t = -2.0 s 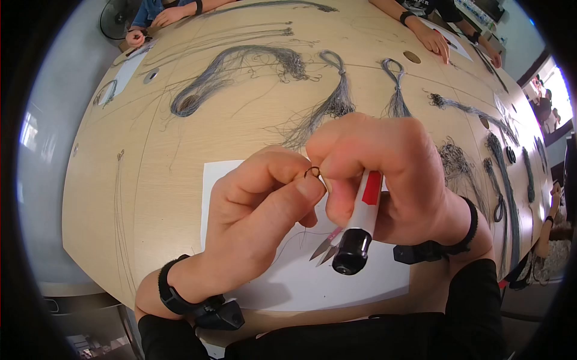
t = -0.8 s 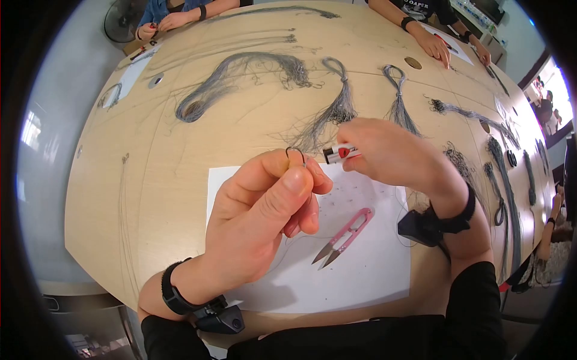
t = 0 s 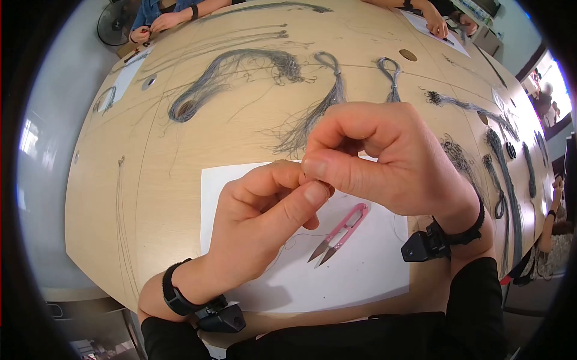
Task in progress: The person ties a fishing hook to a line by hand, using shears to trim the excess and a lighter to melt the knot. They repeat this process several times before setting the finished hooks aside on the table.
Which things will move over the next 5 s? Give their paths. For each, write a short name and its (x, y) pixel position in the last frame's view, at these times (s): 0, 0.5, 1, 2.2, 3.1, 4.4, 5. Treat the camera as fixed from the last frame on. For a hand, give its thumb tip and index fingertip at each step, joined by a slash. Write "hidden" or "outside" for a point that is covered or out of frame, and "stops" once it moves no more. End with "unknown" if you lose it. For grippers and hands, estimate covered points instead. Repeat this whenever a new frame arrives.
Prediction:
fishing hook with thin gray line: (303, 168) (315, 178) (313, 173) (297, 154) (295, 153) (301, 162) (305, 160)
left hand: (313, 197)/(321, 183) (307, 195)/(307, 179) (306, 191)/(306, 177) (291, 169)/(303, 173) (289, 166)/(301, 171) (302, 181)/(304, 170) (297, 176)/(303, 167)
right hand: (323, 168)/(323, 167) (322, 164)/(320, 165) (319, 158)/(321, 164) (329, 163)/(312, 154) (326, 162)/(310, 156) (315, 154)/(315, 154) (318, 147)/(316, 150)

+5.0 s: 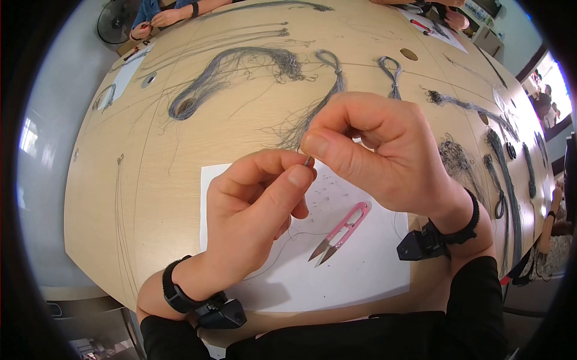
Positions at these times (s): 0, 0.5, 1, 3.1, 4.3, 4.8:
fishing hook with thin gray line: (307, 158) (306, 162) (305, 167) hidden hidden (119, 160)
right hand: (321, 145)/(317, 148) (317, 160)/(315, 161) (338, 158)/(312, 155) (303, 156)/(278, 118) (320, 267)/(312, 251) (315, 221)/(313, 207)

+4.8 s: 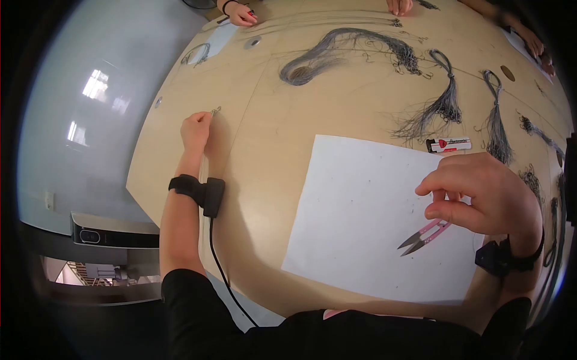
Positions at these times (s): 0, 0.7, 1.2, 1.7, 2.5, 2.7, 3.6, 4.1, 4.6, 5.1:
fishing hook with thin gray line: hidden hidden hidden hidden hidden hidden (538, 225) (551, 208) hidden (555, 174)
left hand: (209, 115)/(207, 117) (193, 88)/(183, 59) (419, 183)/(426, 125) (420, 211)/(435, 172) (413, 213)/(433, 180) (414, 216)/(434, 183) (417, 217)/(436, 185) (417, 217)/(437, 185) (414, 217)/(437, 178) (411, 209)/(435, 153)

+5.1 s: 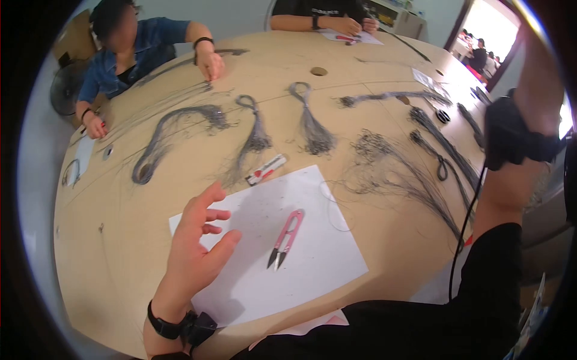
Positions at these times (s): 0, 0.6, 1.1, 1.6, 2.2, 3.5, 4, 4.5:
fishing hook with thin gray line: (324, 129) (197, 205) (194, 202) (200, 206) (206, 209) (206, 210) (212, 211) (206, 209)
left hand: (229, 235)/(220, 190) (185, 220)/(204, 214) (189, 219)/(196, 207) (203, 222)/(203, 214) (205, 222)/(207, 216) (209, 223)/(206, 216) (211, 223)/(213, 217) (204, 221)/(207, 215)

